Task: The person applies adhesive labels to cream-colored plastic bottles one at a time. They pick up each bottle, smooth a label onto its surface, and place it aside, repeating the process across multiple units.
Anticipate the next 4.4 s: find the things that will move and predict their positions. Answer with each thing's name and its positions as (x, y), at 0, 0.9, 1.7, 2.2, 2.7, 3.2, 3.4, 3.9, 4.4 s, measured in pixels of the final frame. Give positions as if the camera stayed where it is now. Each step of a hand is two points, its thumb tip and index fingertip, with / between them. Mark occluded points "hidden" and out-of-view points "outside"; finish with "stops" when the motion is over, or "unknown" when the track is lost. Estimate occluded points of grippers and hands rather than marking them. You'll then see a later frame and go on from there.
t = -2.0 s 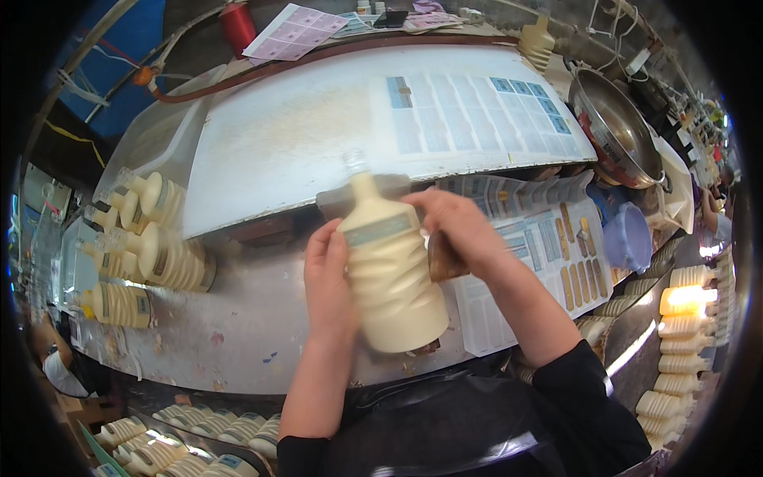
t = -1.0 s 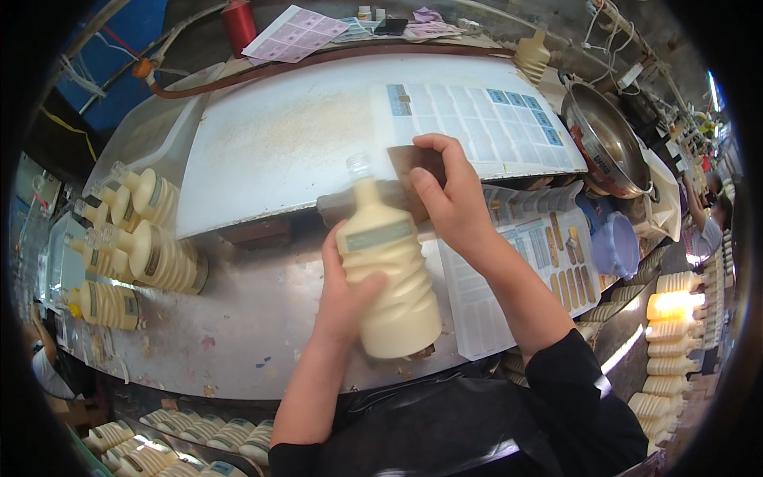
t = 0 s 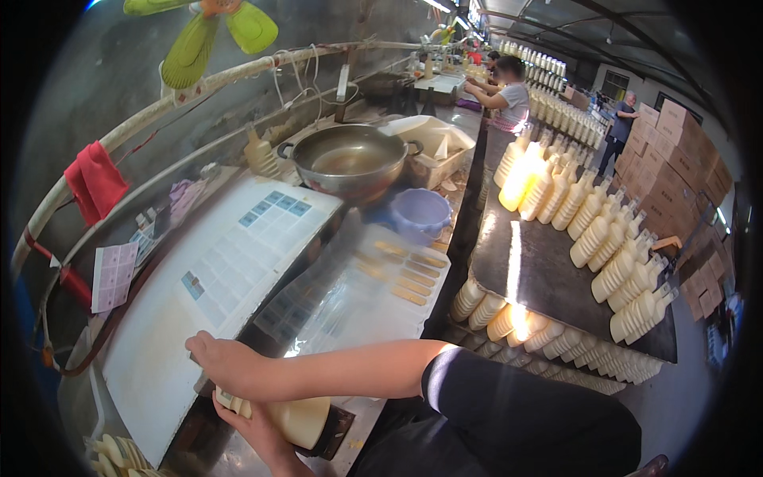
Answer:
cream ribbed bottle: (290, 417) (273, 414) (278, 420) (280, 411) (277, 408) (274, 406) (273, 404) (274, 405) (265, 396)
brown flat scraper: hidden (200, 353) (196, 366) (202, 358) (205, 359) (237, 328) (283, 363) (296, 379) (227, 351)
left hand: (248, 390)/(220, 385) (217, 394)/(214, 388) (224, 392)/(214, 387) (228, 401)/(223, 388) (225, 397)/(228, 389) (219, 410)/(222, 397) (221, 405)/(223, 394) (222, 402)/(225, 391) (282, 401)/(233, 397)
right hand: (201, 358)/(197, 351) (210, 359)/(198, 340) (213, 375)/(199, 357) (212, 360)/(198, 341) (211, 355)/(200, 340) (239, 319)/(228, 308) (245, 345)/(246, 350) (247, 372)/(247, 368) (231, 345)/(221, 332)

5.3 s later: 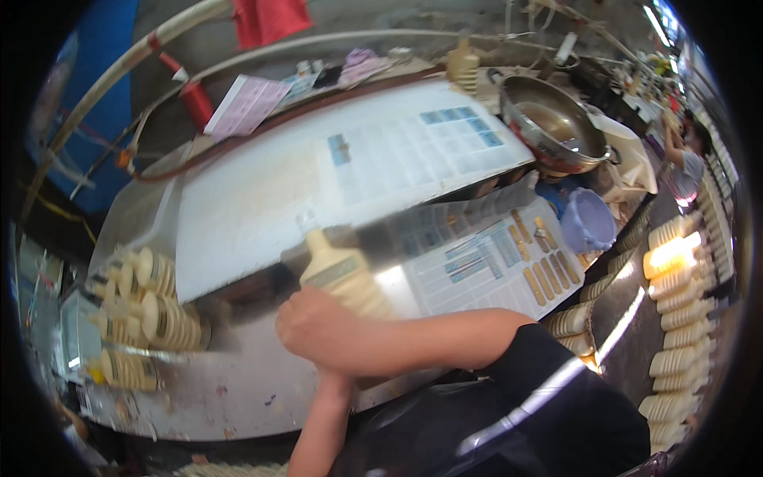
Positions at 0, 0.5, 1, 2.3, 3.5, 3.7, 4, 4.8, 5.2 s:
cream ribbed bottle: (348, 284) (352, 302) (354, 308) (352, 294) (354, 298) stops
brown flat scraper: (409, 218) (431, 211) (474, 190) hidden (435, 368) stops
blue barcode label: (430, 117) (430, 117) (441, 138) (372, 342) (377, 345) stops
left hand: (356, 316)/(331, 301) (358, 327)/(303, 292) (366, 336)/(308, 301) (361, 339)/(325, 318) (366, 349)/(327, 324) (368, 351)/(328, 325) (371, 350)/(328, 324) stops
right hand: (302, 327)/(302, 322) (423, 179)/(423, 179) (457, 157)/(458, 159) (406, 353)/(393, 343) (390, 338)/(397, 302) (388, 343)/(394, 308) (388, 347)/(394, 308) (388, 341)/(395, 305) (389, 337)/(395, 303)

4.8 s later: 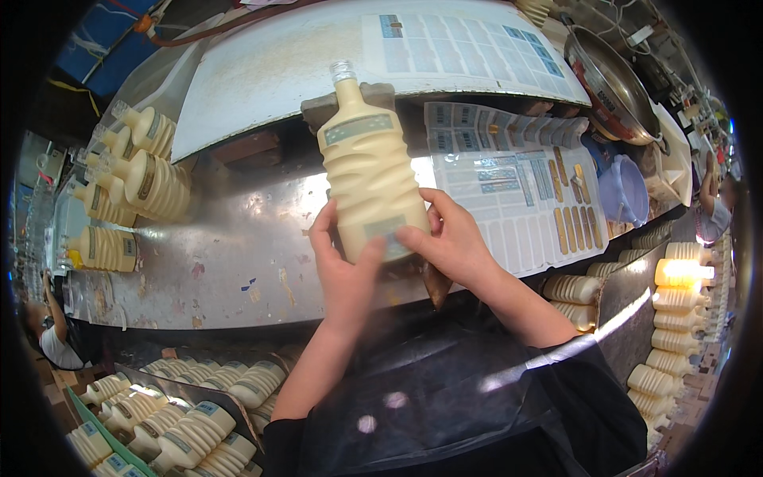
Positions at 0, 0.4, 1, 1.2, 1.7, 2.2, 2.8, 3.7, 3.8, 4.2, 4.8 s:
brown flat scraper: (436, 285) (437, 282) (437, 277) (446, 261) (438, 244) (429, 225) (428, 226) (426, 229) (426, 229) (422, 242) hidden
left hand: (377, 239)/(333, 203) (381, 236)/(335, 202) (380, 232)/(336, 199) (380, 234)/(334, 200) (369, 240)/(328, 203) (370, 224)/(331, 201) (343, 216)/(333, 200) (367, 220)/(333, 202) (368, 217)/(332, 201) (349, 214)/(335, 203) (298, 164)/(303, 164)
right hand: (398, 233)/(412, 196) (400, 229)/(413, 194) (401, 225)/(411, 194) (418, 205)/(415, 190) (422, 221)/(415, 209) (436, 215)/(444, 196) (396, 300)/(384, 287) (431, 221)/(438, 199) (434, 218)/(441, 199) (409, 287)/(400, 276) (389, 253)/(368, 236)

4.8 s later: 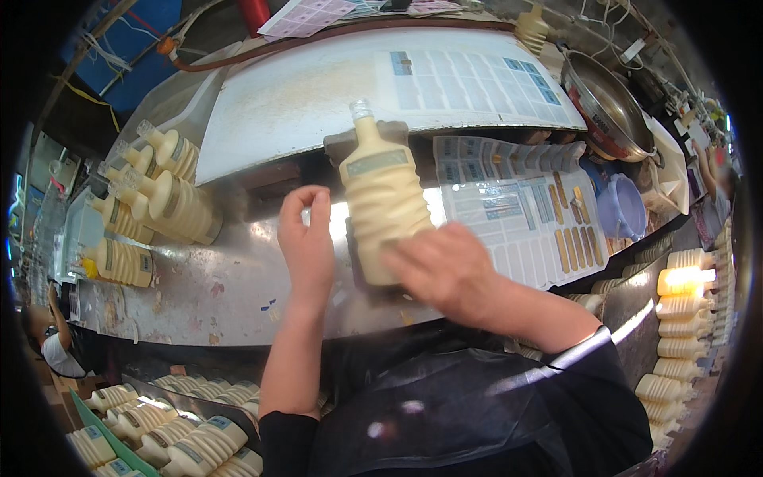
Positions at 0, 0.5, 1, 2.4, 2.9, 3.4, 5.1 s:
cream ribbed bottle: (385, 203) (385, 203) (366, 218) (138, 242) hidden hidden (143, 239)
cream ribbed bottle: (682, 306) (682, 306) (682, 306) (682, 306) (682, 306) (673, 310) (423, 219)
brown flat scraper: hidden hidden hidden (544, 209) (645, 266) (690, 301) (505, 245)
left hand: (321, 195)/(324, 194) (362, 127)/(349, 108) (316, 140)/(298, 141) (101, 222)/(100, 229) unknown
right hand: (405, 275)/(387, 260) (440, 251)/(433, 236) (410, 323)/(381, 318) (552, 206)/(546, 181) (630, 249)/(621, 253) (706, 281)/(712, 299) (468, 162)/(447, 151)

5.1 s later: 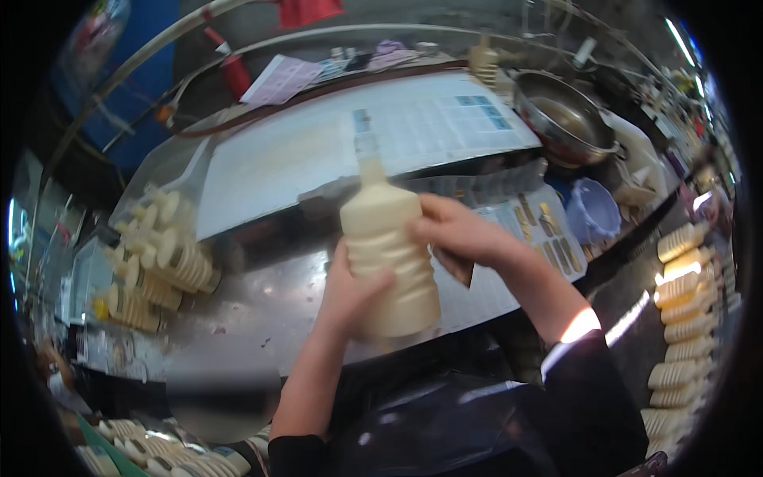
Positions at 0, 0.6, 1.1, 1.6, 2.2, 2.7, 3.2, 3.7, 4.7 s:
cream ribbed bottle: (389, 256) (354, 251) (346, 262) (351, 247) (349, 249) (349, 249) (349, 249) (353, 257) (355, 257)
brown flat scraper: (454, 266) (406, 273) (490, 316) (520, 315) hidden hidden (447, 279) (389, 251) (379, 252)
gold strip label: (552, 258) (552, 258) (552, 258) (532, 254) (512, 280) (475, 271) (386, 245) (337, 205) (341, 204)
left hand: (389, 273)/(368, 235) (360, 259)/(327, 234) (352, 276)/(301, 242) (416, 301)/(419, 281) (480, 313)/(482, 308) (471, 284)/(474, 286) (367, 260)/(370, 260) (319, 220)/(313, 222) (336, 217)/(319, 215)
right hand: (405, 200)/(394, 195) (367, 235)/(362, 236) (482, 282)/(480, 275) (529, 279)/(529, 267) (524, 311)/(522, 298) (475, 317)/(479, 301) (398, 244)/(402, 250) (362, 206)/(360, 197) (364, 205)/(362, 190)

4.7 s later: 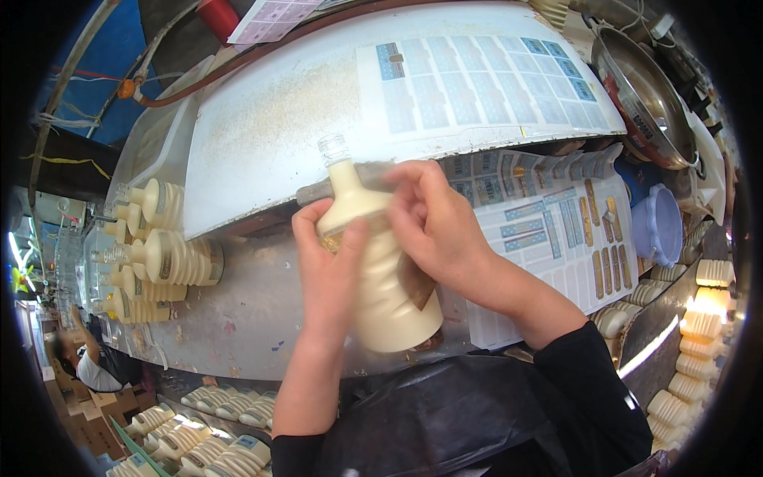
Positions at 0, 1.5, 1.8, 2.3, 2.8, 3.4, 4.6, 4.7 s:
brown flat scraper: (415, 280) (424, 280) (425, 278) (427, 277) (430, 280) (445, 252) (431, 262) (432, 262)
left hand: (355, 218)/(332, 204) (349, 216)/(329, 205) (348, 219)/(329, 205) (350, 218)/(328, 206) (356, 223)/(330, 205) (346, 222)/(329, 205) (321, 219)/(342, 206) (322, 217)/(343, 206)
right hand: (397, 208)/(393, 180) (376, 211)/(387, 198) (377, 209)/(388, 197) (379, 208)/(386, 197) (377, 218)/(387, 197) (416, 177)/(397, 187) (392, 201)/(403, 195) (391, 201)/(401, 199)

